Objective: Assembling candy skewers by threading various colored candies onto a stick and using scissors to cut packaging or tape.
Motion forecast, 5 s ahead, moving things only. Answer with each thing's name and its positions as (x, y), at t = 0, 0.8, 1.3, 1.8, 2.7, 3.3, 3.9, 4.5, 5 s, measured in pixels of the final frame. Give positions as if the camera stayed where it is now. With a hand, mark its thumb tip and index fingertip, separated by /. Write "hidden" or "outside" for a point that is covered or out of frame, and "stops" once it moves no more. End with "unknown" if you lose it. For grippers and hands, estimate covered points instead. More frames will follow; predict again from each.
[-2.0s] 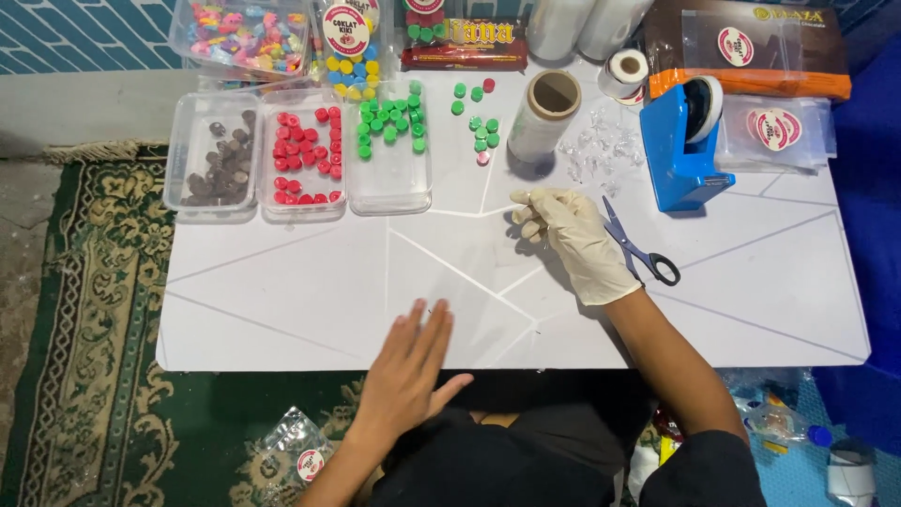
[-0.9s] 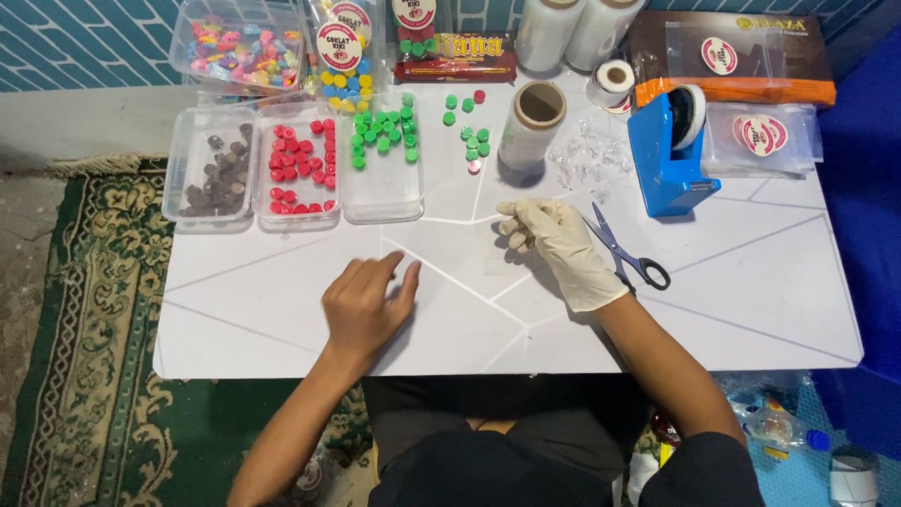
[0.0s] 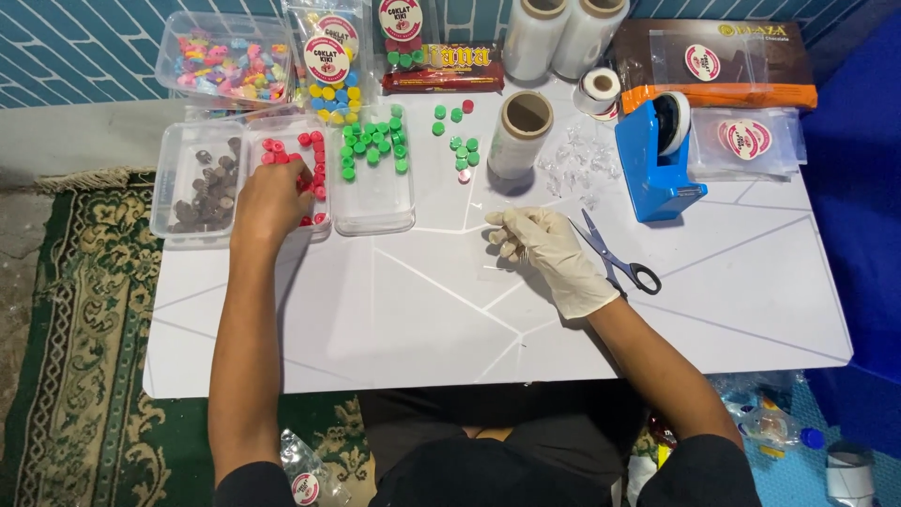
round red candy: hidden (502, 235) (498, 237) (490, 239) (483, 240) (485, 232) (480, 234) stops
small piece of clear plastic film: (489, 253) (497, 249) (496, 250) (479, 235) (484, 244) (485, 237) (482, 236) stops
left hand: (306, 200)/(308, 185) (501, 240)/(499, 228) (495, 241)/(493, 231) (481, 237)/(457, 196) (487, 258)/(497, 250) (485, 246)/(481, 228) (480, 246)/(479, 238) (478, 247)/(485, 226) (479, 240)/(478, 221)
right hand: (501, 209)/(487, 217) (504, 215)/(494, 219) (498, 216)/(488, 225) (493, 232)/(487, 212) (482, 246)/(489, 199) (489, 233)/(491, 201) (480, 242)/(489, 194) (485, 226)/(488, 190) (480, 229)/(485, 194)

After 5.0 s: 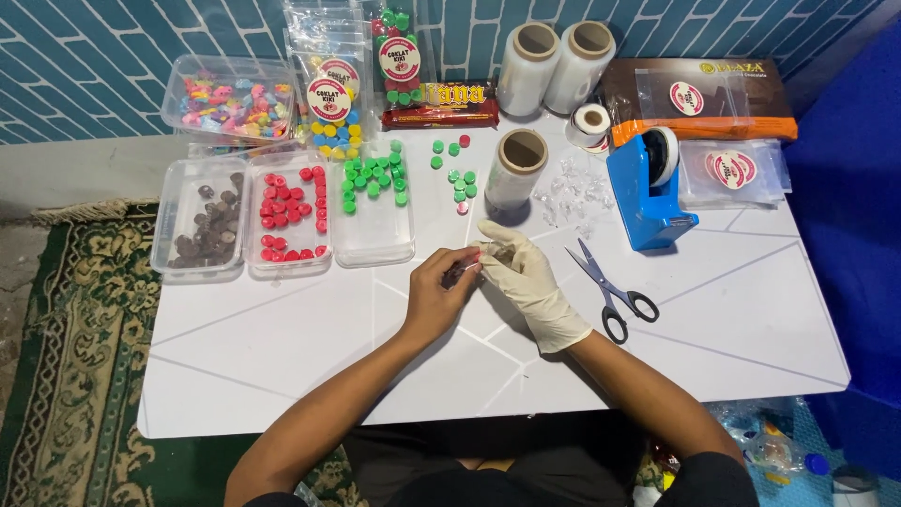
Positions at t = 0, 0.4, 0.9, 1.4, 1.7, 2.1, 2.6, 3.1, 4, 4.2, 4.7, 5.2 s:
left hand: (480, 269)/(479, 251) (470, 261)/(465, 245) (477, 286)/(484, 281) (484, 274)/(459, 246) (483, 270)/(472, 255) (470, 263)/(473, 256) (472, 264)/(473, 255) (471, 265)/(474, 258) (458, 258)/(461, 255) (465, 261)/(465, 251) (458, 258)/(462, 251) (463, 255)/(470, 248)
right hand: (480, 258)/(484, 224) (472, 256)/(473, 214) (482, 269)/(481, 231) (483, 243)/(487, 211) (477, 250)/(483, 216) (472, 259)/(481, 215) (474, 258)/(483, 214) (478, 255)/(490, 210) (480, 248)/(493, 210) (479, 257)/(492, 212) (491, 251)/(505, 205) (473, 272)/(478, 221)

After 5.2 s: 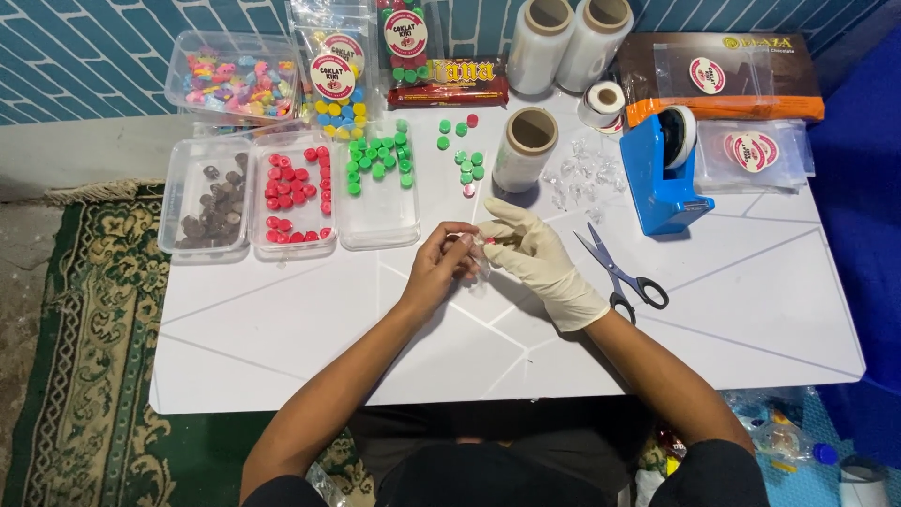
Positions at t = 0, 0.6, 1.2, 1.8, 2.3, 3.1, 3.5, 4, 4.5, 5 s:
round red candy: (489, 241) (491, 241) (488, 240) (477, 249) (477, 253) (477, 258) (482, 258) hidden hidden hidden
left hand: (468, 238)/(475, 230) (459, 246)/(469, 223) (476, 251)/(481, 234) (467, 253)/(470, 255) (474, 257)/(477, 267) (472, 257)/(473, 270) (476, 258)/(480, 264) (477, 268)/(483, 276) stops
right hand: (478, 255)/(484, 203) (481, 253)/(492, 199) (482, 253)/(495, 199) (495, 239)/(490, 211) (477, 258)/(475, 244) (476, 265)/(467, 247) (490, 247)/(481, 239) (479, 268)/(476, 260) (482, 254)/(481, 244) (488, 250)/(482, 251)

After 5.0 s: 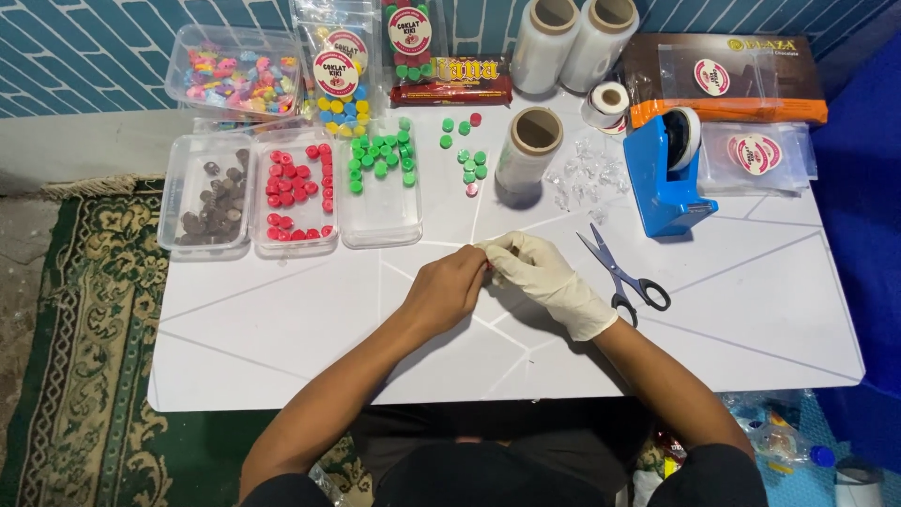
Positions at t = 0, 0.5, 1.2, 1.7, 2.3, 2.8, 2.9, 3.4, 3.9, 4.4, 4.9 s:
round red candy: hidden (486, 258) (484, 257) (482, 256) (479, 254) (477, 253) (477, 253) (471, 238) (468, 236) (466, 229) (459, 225)
black-handled scissors: (618, 272) (618, 272) (618, 272) (618, 272) (618, 272) (618, 272) (618, 272) (616, 273) (618, 276) (519, 286) (505, 224)
small piece of clear plastic film: hidden (481, 263) (480, 259) (478, 257) (475, 257) (473, 256) (473, 256) (467, 244) (464, 242) (462, 237) (457, 234)
left hand: (483, 265)/(483, 271) (482, 264)/(486, 283) (474, 260)/(476, 278) (474, 259)/(471, 277) (477, 257)/(479, 271) (474, 259)/(476, 273) (470, 257)/(475, 269) (467, 242)/(478, 252) (461, 243)/(468, 252) (463, 240)/(469, 243) (457, 235)/(460, 242)
right hand: (491, 249)/(485, 250) (492, 260)/(486, 228) (480, 270)/(475, 238) (488, 257)/(483, 237) (484, 256)/(475, 247) (479, 275)/(470, 259) (483, 266)/(475, 237) (622, 298)/(649, 296) (620, 306)/(639, 271) (552, 291)/(536, 253) (520, 253)/(524, 199)

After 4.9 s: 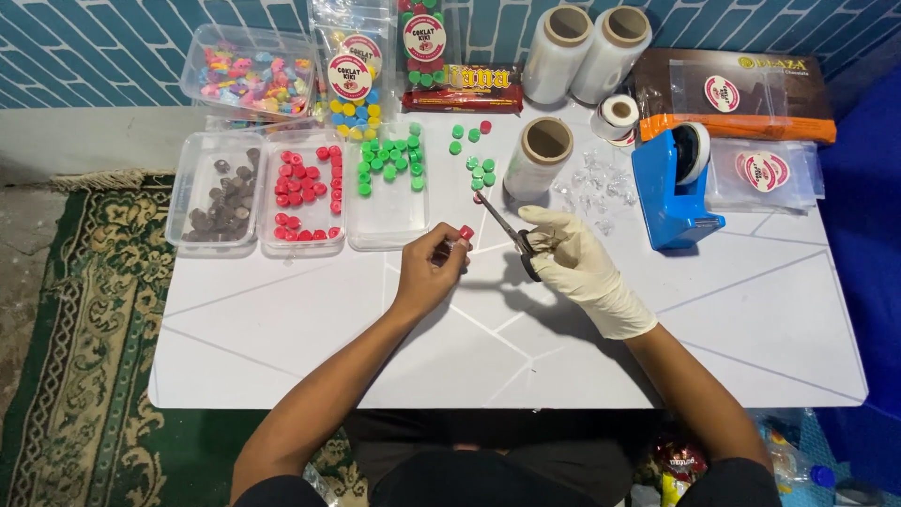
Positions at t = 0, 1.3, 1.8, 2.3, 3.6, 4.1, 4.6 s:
black-handled scissors: (512, 232) (492, 264) (483, 263) (491, 258) (517, 249) (525, 251) (525, 251)
small piece of clear plastic film: (463, 241) (463, 233) (458, 232) (461, 240) (499, 268) (524, 257) hidden
left hand: (463, 242)/(466, 249) (462, 237)/(463, 239) (453, 230)/(459, 240) (455, 236)/(459, 242) (494, 271)/(490, 263) (499, 269)/(493, 256) (478, 238)/(477, 235)
right hand: (526, 262)/(532, 209) (497, 287)/(499, 260) (490, 284)/(492, 275) (495, 283)/(502, 272) (513, 273)/(510, 262) (521, 259)/(523, 255) (723, 181)/(721, 188)

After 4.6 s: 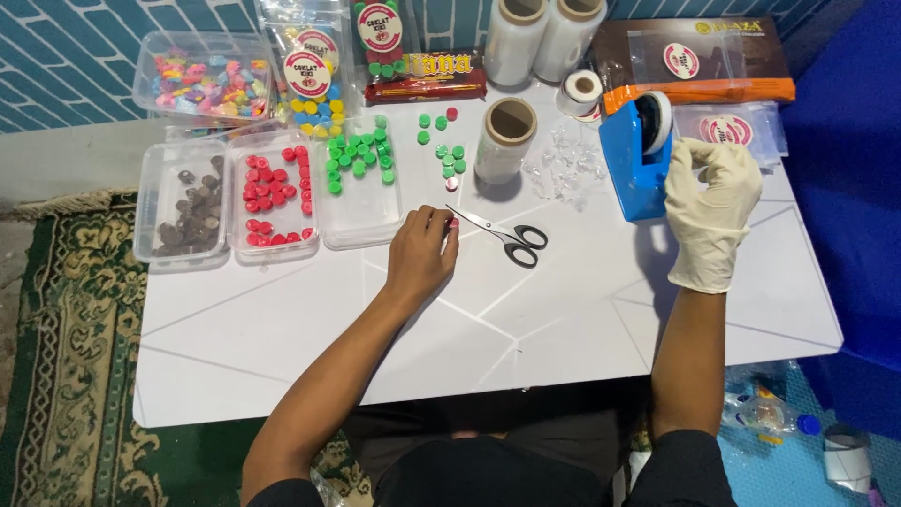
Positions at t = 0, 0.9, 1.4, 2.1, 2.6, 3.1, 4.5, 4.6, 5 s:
round red candy: (453, 223) (456, 233) (457, 234) (457, 235) (458, 232) (471, 239) stops
strip of clear tape: hidden (663, 166) (662, 170) (674, 188) (656, 206) (558, 199) (472, 233) stops
left hand: (451, 225)/(449, 222) (454, 240)/(456, 231) (455, 242)/(457, 232) (455, 242)/(459, 232) (458, 241)/(459, 231) (470, 250)/(466, 232) (473, 243)/(469, 231) stops
right hand: (683, 145)/(681, 153) (667, 171)/(662, 190) (668, 172)/(660, 192) (688, 194)/(675, 195) (660, 206)/(660, 217) (557, 209)/(555, 210) (483, 221)/(476, 224) stops

